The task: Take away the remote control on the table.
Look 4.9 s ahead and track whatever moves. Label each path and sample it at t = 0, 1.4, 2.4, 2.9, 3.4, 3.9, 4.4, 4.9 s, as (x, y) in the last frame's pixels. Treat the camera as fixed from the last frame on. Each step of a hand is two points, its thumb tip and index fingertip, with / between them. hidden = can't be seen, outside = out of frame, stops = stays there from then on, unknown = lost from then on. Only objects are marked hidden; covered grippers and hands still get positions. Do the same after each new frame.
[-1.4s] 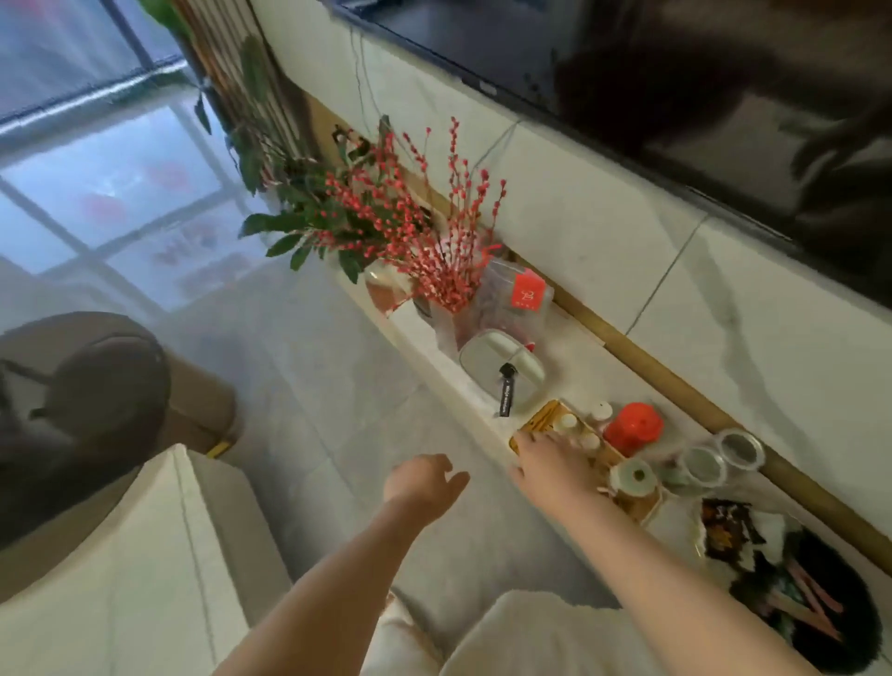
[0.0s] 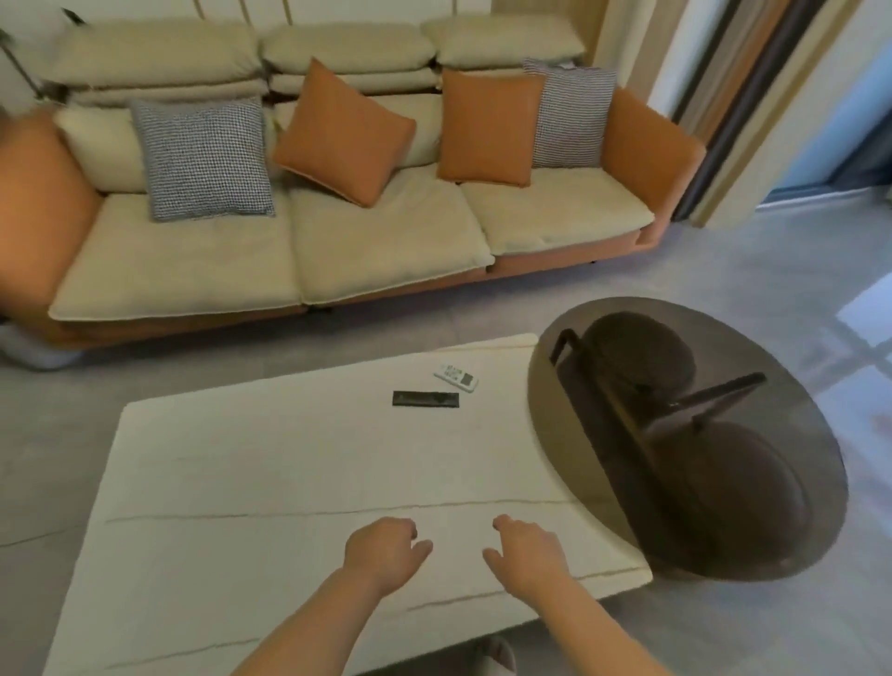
black remote control: (425, 399) (425, 392) (443, 404) (517, 459) outside outside hidden hidden
white remote control: (456, 376) (450, 374) (477, 415) (570, 469) outside hidden hidden hidden
left hand: (430, 534)/(414, 527) (433, 403)/(432, 386) (452, 413)/(440, 417) (521, 480)/(512, 450) outside outside unknown
right hand: (485, 539)/(495, 518) (468, 389)/(466, 369) (476, 438)/(491, 419) (552, 495)/(572, 476) outside outside unknown

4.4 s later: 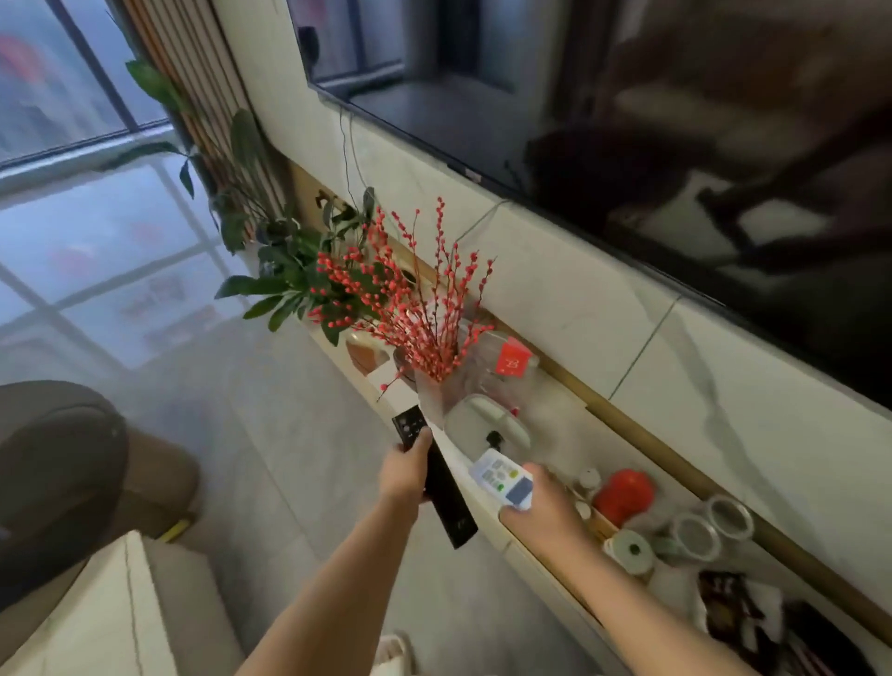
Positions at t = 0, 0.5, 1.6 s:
black remote control: (435, 477) (482, 434) (486, 411)
white remote control: (503, 481) (532, 446) (519, 433)
left hand: (427, 431)/(424, 448) (472, 429)/(468, 428) (486, 418)/(488, 410)
right hand: (502, 508)/(514, 477) (520, 463)/(539, 442) (508, 429)/(515, 432)

